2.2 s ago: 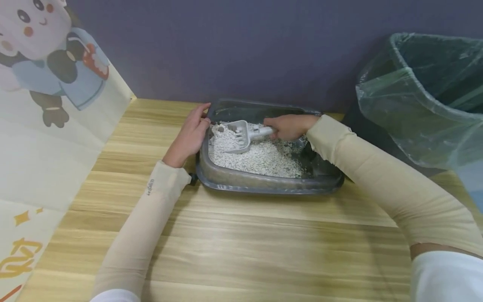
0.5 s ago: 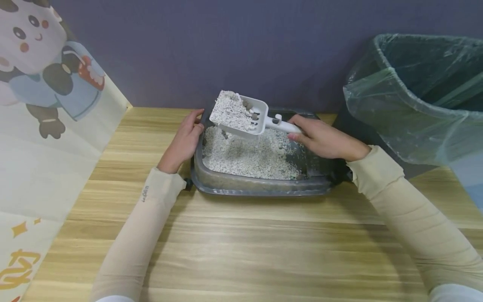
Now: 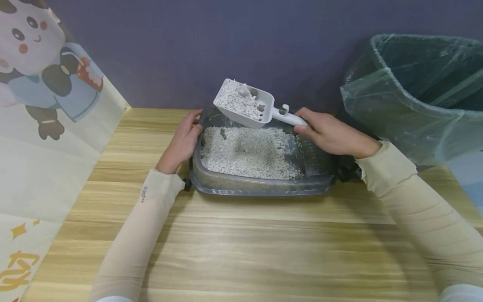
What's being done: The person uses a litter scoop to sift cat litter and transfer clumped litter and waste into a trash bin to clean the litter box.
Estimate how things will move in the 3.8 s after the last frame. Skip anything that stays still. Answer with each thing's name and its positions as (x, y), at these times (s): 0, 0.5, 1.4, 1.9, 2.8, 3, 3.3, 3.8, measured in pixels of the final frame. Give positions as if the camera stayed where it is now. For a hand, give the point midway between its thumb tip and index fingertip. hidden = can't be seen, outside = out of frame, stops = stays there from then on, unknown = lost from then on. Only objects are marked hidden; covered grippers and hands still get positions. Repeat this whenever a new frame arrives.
white slotted litter scoop: (258, 107) (255, 113) (262, 112) (260, 123) (271, 146) (277, 151) (274, 143) (270, 120)
right hand: (297, 127) (294, 130) (296, 134) (297, 137) (309, 147) (312, 149) (312, 146) (309, 141)

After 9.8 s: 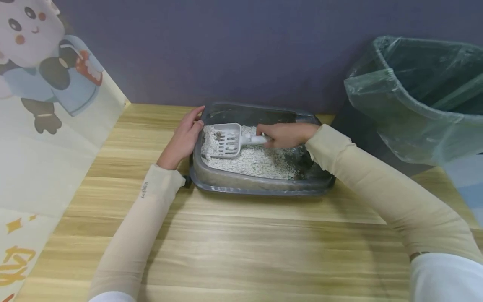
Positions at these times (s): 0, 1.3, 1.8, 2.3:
white slotted litter scoop: (235, 140) (259, 128) (271, 122) (282, 105)
right hand: (262, 142) (297, 139) (312, 135) (329, 122)

